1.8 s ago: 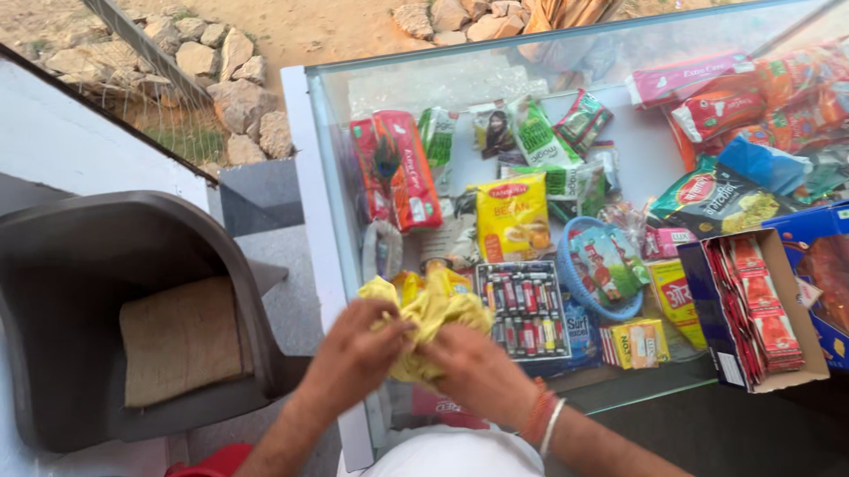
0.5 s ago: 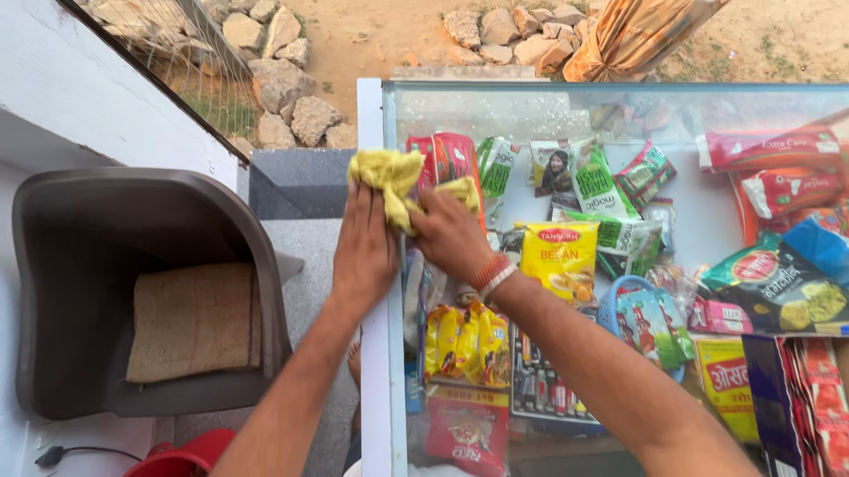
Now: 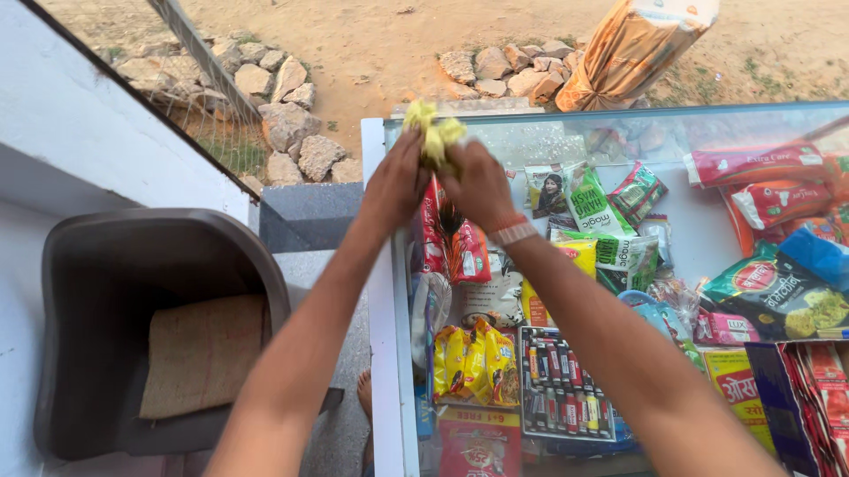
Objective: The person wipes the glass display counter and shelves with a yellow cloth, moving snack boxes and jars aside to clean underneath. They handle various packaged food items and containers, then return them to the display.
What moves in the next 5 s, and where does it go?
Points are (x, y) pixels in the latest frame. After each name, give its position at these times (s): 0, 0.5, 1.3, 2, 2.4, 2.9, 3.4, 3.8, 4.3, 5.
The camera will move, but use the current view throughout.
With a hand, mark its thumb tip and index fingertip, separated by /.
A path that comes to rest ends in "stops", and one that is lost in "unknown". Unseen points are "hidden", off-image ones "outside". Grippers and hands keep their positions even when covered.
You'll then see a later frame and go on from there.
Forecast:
yellow cloth: (432, 133) (408, 134) (452, 231) (598, 33) (616, 113) (647, 251) (556, 250) (563, 188) (608, 118) (564, 53)
left hand: (425, 166)/(419, 133) (399, 167)/(385, 132) (467, 294)/(474, 243) (583, 12)/outside unknown
right hand: (439, 170)/(447, 162) (414, 180)/(408, 174) (496, 297)/(487, 279) (629, 27)/(633, 12) unknown

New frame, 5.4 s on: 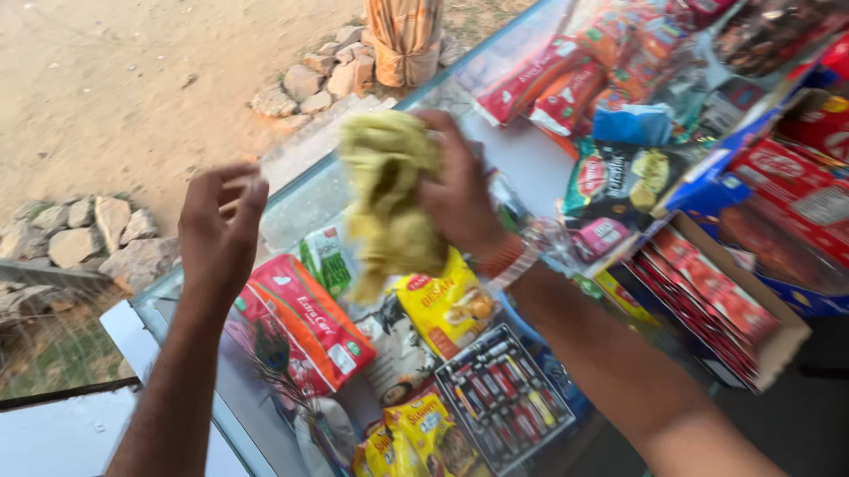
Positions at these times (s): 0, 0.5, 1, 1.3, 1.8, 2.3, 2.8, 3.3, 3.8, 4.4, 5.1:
yellow cloth: (389, 196) (510, 199) (370, 184) (425, 124) (421, 129) (414, 166) (390, 150) (531, 117) (400, 194) (597, 124) (694, 128)
left hand: (251, 184)/(246, 174) (275, 247)/(229, 218) (271, 245)/(230, 215) (275, 249)/(231, 218) (267, 247)/(237, 217) (262, 247)/(236, 215) (264, 243)/(240, 216) (265, 240)/(240, 214) (276, 235)/(243, 207) (328, 232)/(264, 192) (321, 246)/(262, 203)
right hand: (406, 172)/(410, 126) (516, 212)/(523, 183) (386, 194)/(384, 186) (427, 126)/(426, 123) (436, 140)/(429, 133) (435, 172)/(428, 167) (401, 180)/(404, 171) (534, 135)/(537, 119) (424, 206)/(395, 189) (571, 123)/(578, 116) (659, 114)/(670, 116)

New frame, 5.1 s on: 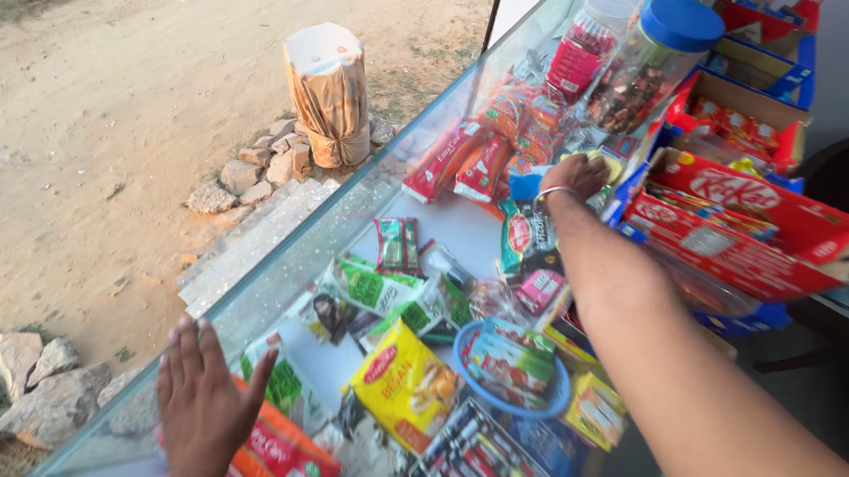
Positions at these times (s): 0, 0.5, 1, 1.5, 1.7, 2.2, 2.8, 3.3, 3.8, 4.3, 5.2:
yellow cloth: (600, 167) (399, 134) (479, 102) (281, 252) (338, 290) (436, 345) (455, 318) (451, 316) (445, 323) (433, 310) (428, 302)
small white-lidded jar with pink label: (584, 50) (584, 50) (584, 50) (584, 50) (584, 50) (584, 50) (564, 60) (577, 118) (629, 101) stops
left hand: (267, 355)/(195, 322) (265, 354)/(197, 325) (262, 368)/(192, 341) (258, 341)/(196, 311) (272, 337)/(224, 305) (458, 314)/(445, 277) (452, 272)/(448, 243) (449, 271)/(447, 241) (443, 279)/(444, 248) (428, 270)/(428, 243) (430, 267)/(409, 236)
right hand: (568, 160)/(577, 159) (412, 152)/(400, 137) (474, 104)/(470, 92) (306, 265)/(274, 258) (373, 311)/(336, 303) (465, 226)/(463, 211) (552, 37)/outside (566, 101)/(567, 59) (605, 100)/(622, 42) (635, 14)/outside outside

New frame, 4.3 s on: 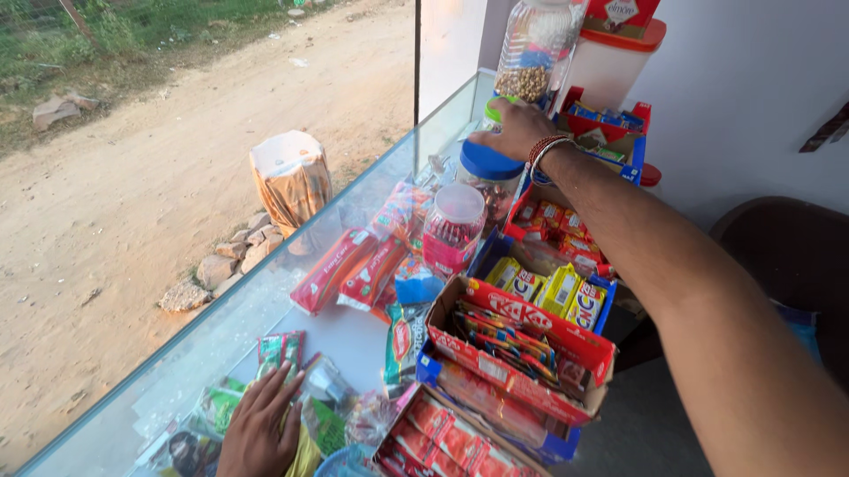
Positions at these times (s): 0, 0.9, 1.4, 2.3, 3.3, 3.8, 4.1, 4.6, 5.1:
yellow cloth: (300, 453) (292, 445) outside (703, 236) (503, 9) outside outside (695, 30) (675, 35)
tall clear jar of roasted chickpeas: (531, 60) (531, 60) (531, 60) (531, 60) (494, 24) (517, 5) (627, 5) (701, 24) (676, 25)
tall red-lidded jar of white sweets: (557, 27) (557, 27) (557, 27) (557, 27) outside outside outside (720, 17) (713, 21)
left hand: (298, 406)/(300, 374) (296, 403)/(274, 371) (224, 465)/(226, 455) (653, 241)/(662, 227) outside outside outside (726, 1)/outside (699, 6)/outside
right hand: (474, 144)/(494, 105) (469, 127)/(493, 94) (524, 475)/(508, 375) (753, 262)/(729, 218) outside unknown

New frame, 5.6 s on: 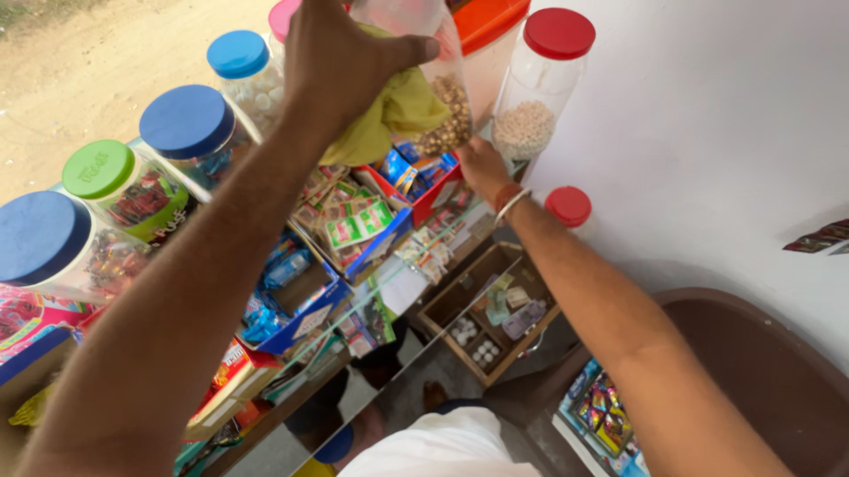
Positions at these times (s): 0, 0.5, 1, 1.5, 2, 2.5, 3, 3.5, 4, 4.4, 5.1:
yellow cloth: (387, 119) (502, 127) (493, 165) (479, 160) (481, 159) (449, 200) (169, 413) outside outside (97, 434) (299, 31)
tall clear jar of roasted chickpeas: (424, 86) (523, 95) (512, 134) (509, 137) (506, 134) (464, 128) stops
tall red-lidded jar of white sweets: (539, 86) (539, 86) (539, 86) (573, 78) (565, 83) (516, 68) stops
red Elmore box of Parle-G biscuits: (357, 9) (357, 9) (357, 9) (357, 9) (357, 9) (357, 9) (357, 9) (357, 9) (357, 9) (357, 9) outside
left hand: (432, 44)/outside (540, 75)/(500, 10) (530, 128)/(499, 86) (517, 136)/(494, 93) (512, 133)/(488, 90) (464, 159)/(438, 113) (181, 362)/(147, 333) outside/(91, 469) outside/(70, 475) (113, 404)/(69, 380) outside
right hand: (460, 139)/(458, 150) (453, 170)/(448, 163) (544, 146)/(590, 111) (536, 137)/(577, 100) (534, 136)/(573, 98) (563, 139)/(589, 109) (348, 258)/(337, 221) (340, 256)/(342, 231) (333, 268)/(339, 239) (338, 209)/(341, 171) outside

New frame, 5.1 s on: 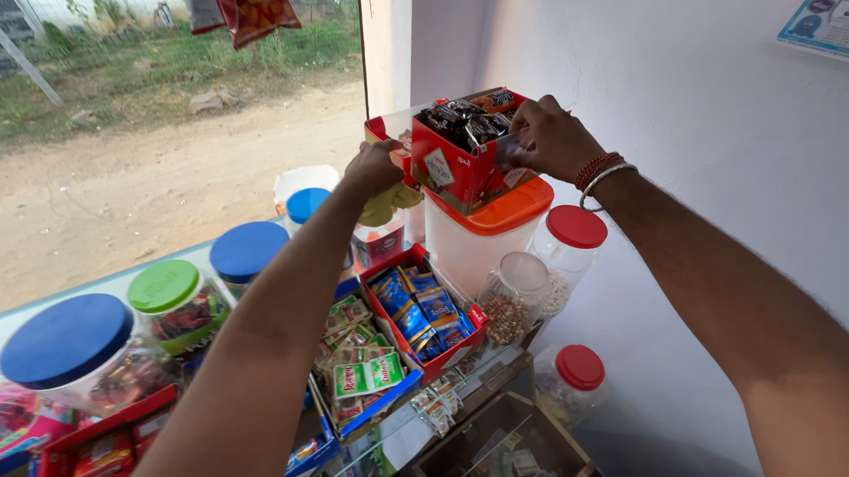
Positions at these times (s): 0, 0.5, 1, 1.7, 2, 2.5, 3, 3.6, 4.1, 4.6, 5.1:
yellow cloth: (390, 201) (401, 197) (375, 156) outside outside outside outside outside hidden hidden hidden
red Elmore box of Parle-G biscuits: (395, 139) (409, 142) (405, 100) (89, 154) outside outside outside outside outside hidden hidden
red Elmore box of dark snack packets: (471, 148) (492, 161) (494, 160) (488, 146) (488, 146) (488, 146) (488, 146) (488, 146) hidden hidden hidden
left hand: (399, 175)/(398, 142) (409, 166)/(405, 163) (383, 113)/(374, 107) outside outside outside outside outside unknown
right hand: (509, 161)/(520, 130) (526, 171)/(543, 151) (534, 172)/(545, 148) (351, 103)/(363, 101) (375, 159)/(375, 147) (387, 182)/(391, 184) (395, 178)/(400, 178) (371, 157)/(383, 158) outside unknown

